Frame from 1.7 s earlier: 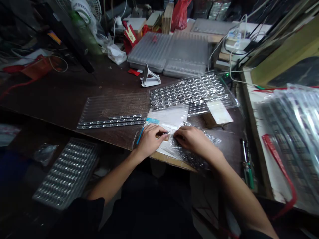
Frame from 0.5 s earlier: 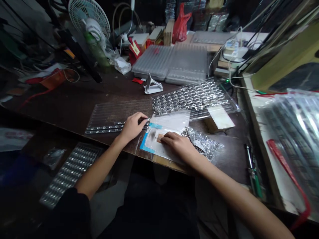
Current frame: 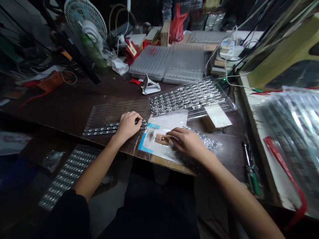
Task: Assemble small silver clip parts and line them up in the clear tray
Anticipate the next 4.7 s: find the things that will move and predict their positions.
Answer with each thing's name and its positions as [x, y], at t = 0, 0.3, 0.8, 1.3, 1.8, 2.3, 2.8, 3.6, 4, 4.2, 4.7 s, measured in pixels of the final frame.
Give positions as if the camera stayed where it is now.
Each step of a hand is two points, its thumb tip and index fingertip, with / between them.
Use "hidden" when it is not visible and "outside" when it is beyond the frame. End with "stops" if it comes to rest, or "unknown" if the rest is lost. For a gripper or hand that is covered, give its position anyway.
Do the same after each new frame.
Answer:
small silver clip: hidden hidden hidden [176, 119] [156, 134] [161, 139] [161, 137] [162, 136] [167, 138] [169, 138] [150, 120]
left hand: [140, 120]/[141, 121] [140, 118]/[142, 117] [193, 107]/[193, 105] [172, 118]/[174, 117] [154, 135]/[156, 133] [158, 138]/[161, 137] [157, 135]/[161, 135] [161, 136]/[162, 134] [167, 139]/[167, 137] [168, 139]/[167, 138] [149, 122]/[150, 120]
right hand: [171, 138]/[167, 135] [179, 143]/[177, 142] [178, 138]/[174, 139] [181, 132]/[176, 131] [177, 133]/[171, 134] [176, 133]/[170, 134] [171, 136]/[166, 136] [171, 142]/[170, 139] [175, 143]/[171, 143] [177, 140]/[172, 139] [167, 138]/[161, 137]

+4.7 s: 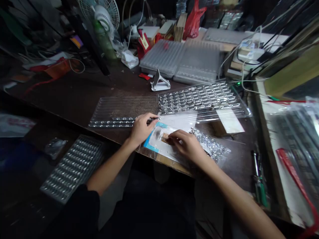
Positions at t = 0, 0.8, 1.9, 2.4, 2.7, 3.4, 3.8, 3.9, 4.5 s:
small silver clip: hidden hidden [182, 120] [158, 133] [171, 139] [166, 135] [167, 134] [172, 135] [175, 137]
left hand: [158, 120]/[159, 119] [147, 116]/[148, 117] [182, 115]/[181, 119] [158, 135]/[157, 133] [168, 138]/[172, 137] [163, 136]/[167, 135] [167, 136]/[168, 133] [171, 137]/[170, 135] [175, 139]/[174, 139]
right hand: [175, 139]/[168, 137] [168, 145]/[165, 143] [186, 139]/[184, 139] [182, 137]/[182, 139] [186, 134]/[183, 133] [173, 140]/[169, 139] [176, 142]/[174, 138] [180, 143]/[179, 141] [185, 136]/[179, 134]

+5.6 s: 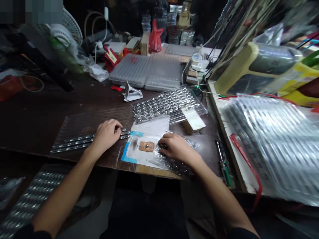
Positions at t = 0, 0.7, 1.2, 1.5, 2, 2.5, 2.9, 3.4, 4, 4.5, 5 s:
small silver clip: hidden hidden [146, 141] [147, 144] [145, 144] [144, 142] [152, 144] [149, 141] [124, 127] hidden hidden
left hand: [120, 127]/[122, 127] [190, 107]/[189, 106] [144, 139]/[145, 138] [146, 145]/[145, 145] [142, 143]/[143, 144] [143, 143]/[143, 141] [151, 145]/[150, 145] [146, 143]/[147, 142] [121, 128]/[122, 126] [125, 127]/[126, 128] [160, 117]/[162, 116]
right hand: [161, 147]/[159, 145] [162, 143]/[157, 144] [158, 140]/[155, 140] [158, 141]/[153, 142] [151, 143]/[149, 144] [152, 146]/[150, 143] [162, 146]/[160, 147] [162, 147]/[159, 148] [152, 144]/[145, 146] [146, 149]/[142, 148] [151, 148]/[148, 145]

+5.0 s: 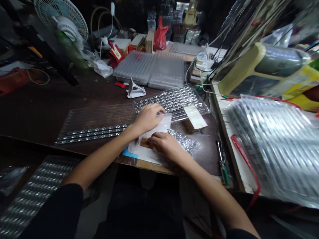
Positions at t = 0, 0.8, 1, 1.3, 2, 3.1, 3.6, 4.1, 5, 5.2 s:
small silver clip: hidden hidden [145, 132] [147, 143] [142, 140] [152, 140] [127, 120] hidden hidden hidden
left hand: [162, 115]/[164, 114] [178, 115]/[178, 115] [143, 132]/[145, 132] [146, 142]/[145, 140] [141, 140]/[141, 140] [152, 142]/[151, 142] [125, 120]/[126, 119] [128, 119]/[129, 119] [146, 142]/[146, 141] [146, 143]/[147, 141]
right hand: [152, 145]/[149, 142] [164, 143]/[160, 144] [163, 140]/[157, 140] [161, 138]/[158, 138] [150, 143]/[147, 142] [158, 137]/[157, 138] [149, 145]/[146, 145] [160, 143]/[159, 140] [160, 137]/[154, 137] [157, 138]/[152, 138]

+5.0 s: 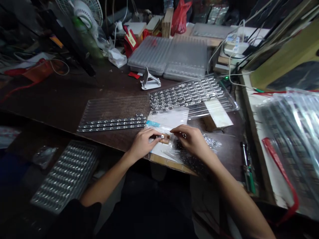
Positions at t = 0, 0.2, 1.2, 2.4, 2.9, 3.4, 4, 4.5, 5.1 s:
small silver clip: [162, 136] [162, 137] [157, 132] [167, 137] [156, 126] [138, 113] hidden hidden hidden
small silver clip: hidden hidden hidden hidden hidden hidden hidden [159, 121] [157, 131]
left hand: [161, 137]/[161, 136] [160, 138]/[162, 136] [156, 133]/[157, 131] [166, 137]/[165, 138] [152, 126]/[153, 125] [136, 114]/[137, 113] [146, 112]/[147, 111] [157, 123]/[155, 120] [157, 133]/[158, 131]
right hand: [177, 132]/[170, 133] [172, 134]/[167, 133] [176, 136]/[176, 131] [180, 130]/[176, 130] [168, 137]/[163, 136] [161, 141]/[159, 141] [160, 142]/[158, 141] [179, 141]/[178, 139] [183, 140]/[176, 139]

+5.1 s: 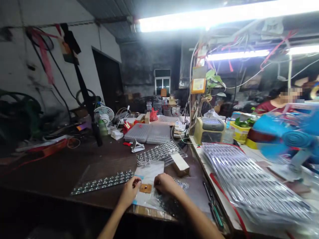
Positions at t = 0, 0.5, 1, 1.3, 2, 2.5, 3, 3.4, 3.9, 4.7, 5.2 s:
small silver clip: [141, 181] [140, 181] [144, 184] [144, 185] [139, 186] [149, 182] [149, 183] [149, 184] [133, 167] hidden hidden
left hand: [140, 181]/[141, 181] [140, 181]/[141, 181] [142, 184]/[144, 183] [143, 186]/[145, 185] [138, 186]/[140, 183] [148, 183]/[148, 182] [148, 184]/[148, 183] [148, 185]/[147, 186] [130, 168]/[131, 168] [134, 164]/[135, 165] [141, 170]/[141, 167]
right hand: [159, 186]/[155, 186] [154, 186]/[149, 185] [155, 180]/[150, 182] [152, 182]/[148, 183] [144, 190]/[141, 189] [157, 186]/[156, 188] [155, 180]/[153, 181] [155, 181]/[152, 182] [146, 187]/[144, 190] [155, 188]/[153, 190] [152, 189]/[152, 190]

